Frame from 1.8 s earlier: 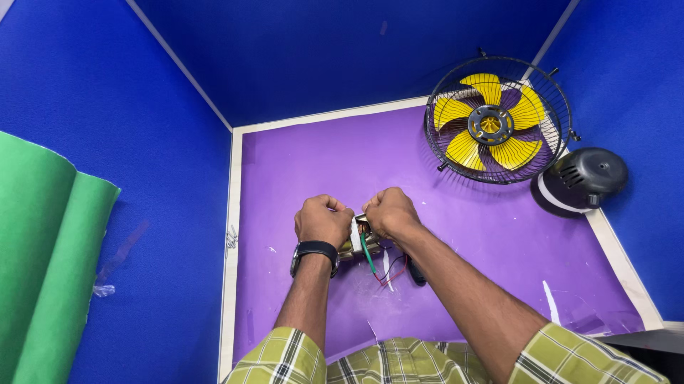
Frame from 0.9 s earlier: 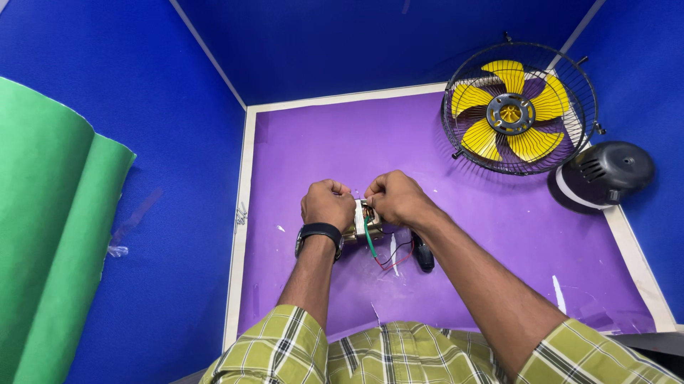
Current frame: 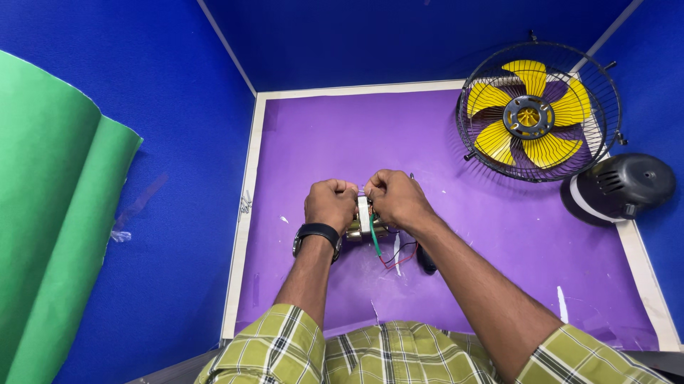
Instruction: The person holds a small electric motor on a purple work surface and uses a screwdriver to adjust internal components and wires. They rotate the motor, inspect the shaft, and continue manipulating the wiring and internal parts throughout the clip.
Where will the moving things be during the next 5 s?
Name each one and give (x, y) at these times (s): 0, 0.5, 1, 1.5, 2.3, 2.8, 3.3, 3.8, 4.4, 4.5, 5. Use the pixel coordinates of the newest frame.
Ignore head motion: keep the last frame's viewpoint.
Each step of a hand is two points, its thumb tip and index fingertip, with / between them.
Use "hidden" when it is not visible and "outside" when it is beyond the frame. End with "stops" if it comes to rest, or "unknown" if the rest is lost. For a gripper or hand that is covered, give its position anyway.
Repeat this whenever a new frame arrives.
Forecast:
left hand: (353, 190)/(355, 192) (362, 194)/(360, 190) (359, 192)/(358, 188) (357, 189)/(357, 185) (325, 204)/(330, 207) (340, 201)/(343, 203) stops
right hand: (371, 190)/(369, 193) (367, 192)/(366, 194) (365, 189)/(366, 189) (364, 186)/(367, 190) (369, 183)/(370, 188) (373, 196)/(371, 198) (377, 205)/(371, 205) (372, 202)/(370, 203) (362, 202)/(371, 193) stops

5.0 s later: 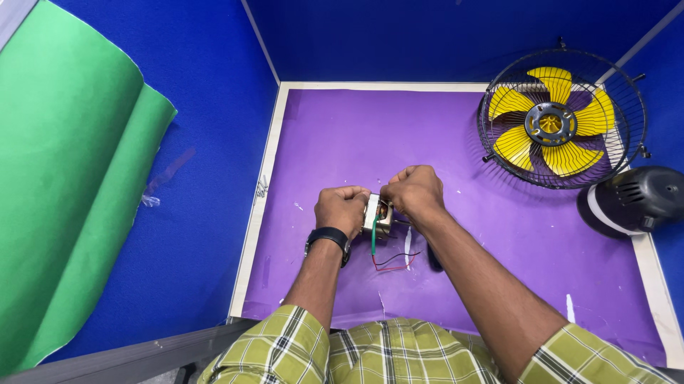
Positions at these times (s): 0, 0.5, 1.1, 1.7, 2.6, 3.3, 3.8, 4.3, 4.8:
small metal electric motor with wires: (375, 215) (377, 217) (373, 216) (367, 217) (371, 200) (364, 208) (360, 209) stops
left hand: (365, 194)/(367, 196) (366, 196)/(369, 197) (359, 195)/(361, 198) (351, 191)/(354, 195) (361, 175)/(362, 174) (354, 184)/(359, 179) (352, 174)/(349, 173) (355, 185)/(352, 186) (349, 179)/(350, 179)
right hand: (384, 194)/(392, 193) (390, 199)/(403, 187) (386, 187)/(385, 183) (358, 199)/(379, 182) (384, 179)/(392, 173) (368, 185)/(381, 175) (362, 186)/(374, 177) (361, 189)/(375, 176) (365, 187)/(380, 176)

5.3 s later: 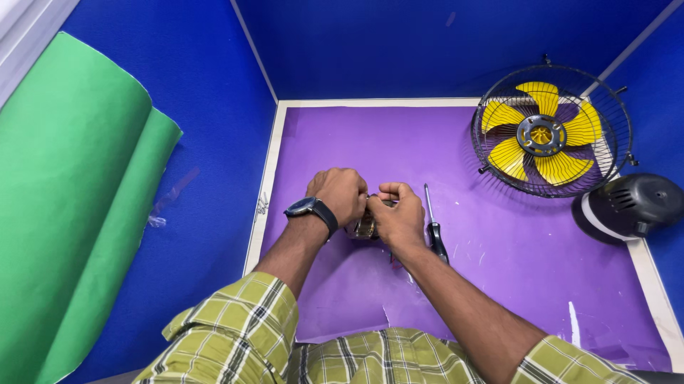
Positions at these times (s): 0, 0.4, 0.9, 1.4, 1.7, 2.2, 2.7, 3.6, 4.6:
small metal electric motor with wires: (366, 220) (364, 219) (364, 216) (362, 219) (354, 221) (349, 221) (348, 217) (354, 216) (358, 214)
left hand: (356, 198)/(355, 203) (351, 198)/(352, 200) (351, 199)/(362, 194) (363, 199)/(356, 196) (340, 214)/(338, 208) (319, 232)/(323, 226) (327, 217)/(325, 211) (340, 207)/(340, 209) (344, 205)/(342, 207)
right hand: (372, 199)/(384, 189) (368, 200)/(381, 188) (374, 199)/(386, 188) (369, 202)/(379, 192) (350, 215)/(352, 198) (327, 231)/(323, 214) (346, 210)/(350, 194) (349, 209)/(354, 195) (351, 207)/(359, 194)

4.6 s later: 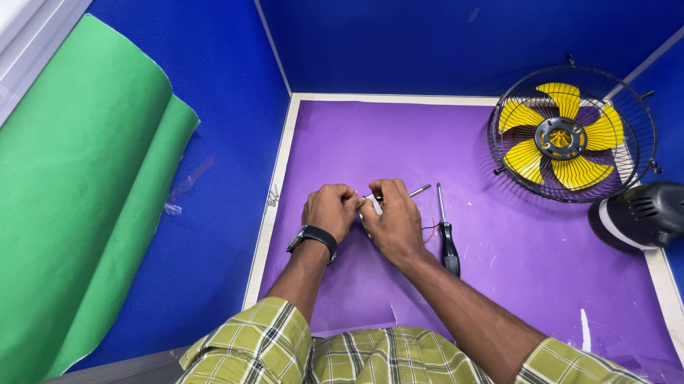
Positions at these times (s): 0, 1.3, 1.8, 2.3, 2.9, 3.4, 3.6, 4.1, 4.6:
small metal electric motor with wires: (372, 208) (381, 209) (378, 210) (392, 204) (385, 193) (391, 188) (402, 186) (420, 183) (424, 182)
left hand: (359, 198)/(357, 200) (366, 195)/(363, 197) (360, 199)/(365, 203) (378, 197)/(378, 198) (375, 184)/(376, 184) (376, 173)/(375, 173) (388, 171)/(387, 171) (406, 170)/(405, 169) (392, 162)/(394, 163)
right hand: (366, 201)/(374, 188) (382, 194)/(387, 180) (387, 193)/(395, 180) (411, 189)/(420, 180) (406, 178)/(414, 170) (413, 171)/(406, 167) (426, 169)/(417, 167) (448, 158)/(434, 166) (442, 164)/(439, 164)

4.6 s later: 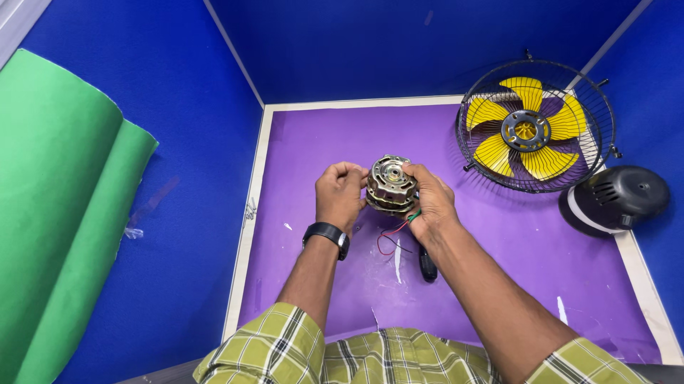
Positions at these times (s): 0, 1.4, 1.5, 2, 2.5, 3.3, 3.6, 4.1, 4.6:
small metal electric motor with wires: (392, 186) (391, 189) (389, 189) (387, 188) (386, 189) (373, 193) (365, 193) (347, 192) (348, 195)
left hand: (357, 167)/(360, 168) (361, 177)/(360, 167) (362, 175)/(361, 168) (353, 169)/(354, 173) (346, 172)/(350, 172) (338, 182)/(342, 181) (339, 192)/(351, 185) (330, 193)/(344, 175) (328, 186)/(338, 178)
right hand: (407, 166)/(406, 167) (405, 168)/(408, 170) (404, 168)/(408, 169) (403, 168)/(405, 170) (400, 170)/(403, 170) (376, 177)/(390, 166) (351, 194)/(376, 161) (348, 187)/(358, 140) (356, 196)/(350, 176)

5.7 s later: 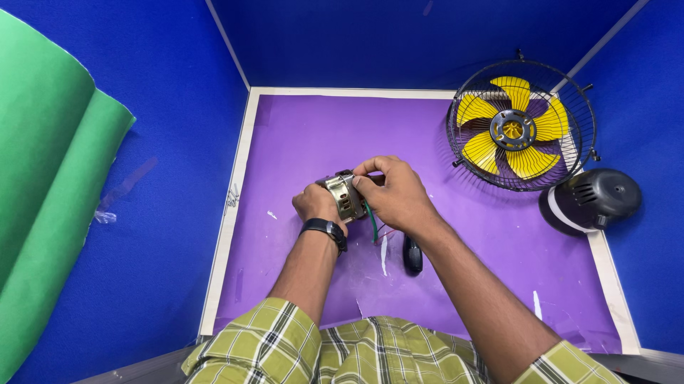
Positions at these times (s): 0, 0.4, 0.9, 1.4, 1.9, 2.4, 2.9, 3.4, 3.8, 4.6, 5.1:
small metal electric motor with wires: (346, 195) (346, 203) (348, 212) (343, 199) (344, 190) (353, 186) (351, 189) (360, 189) (358, 188) (359, 193) (349, 191)
left hand: (318, 190)/(328, 184) (311, 192)/(309, 196) (314, 199)/(309, 202) (308, 169)/(298, 173) (322, 158)/(314, 164) (337, 152)/(328, 153) (321, 154)/(316, 157) (334, 151)/(333, 157) (336, 147)/(334, 155) (349, 156)/(345, 147) (327, 152)/(328, 155)
right hand: (357, 179)/(359, 175) (362, 191)/(361, 189) (362, 214)/(358, 204) (349, 182)/(356, 197) (357, 186)/(354, 199) (368, 180)/(359, 194) (370, 179)/(361, 191) (382, 183)/(374, 191) (358, 153)/(353, 159) (362, 151)/(357, 157) (388, 177)/(382, 185)

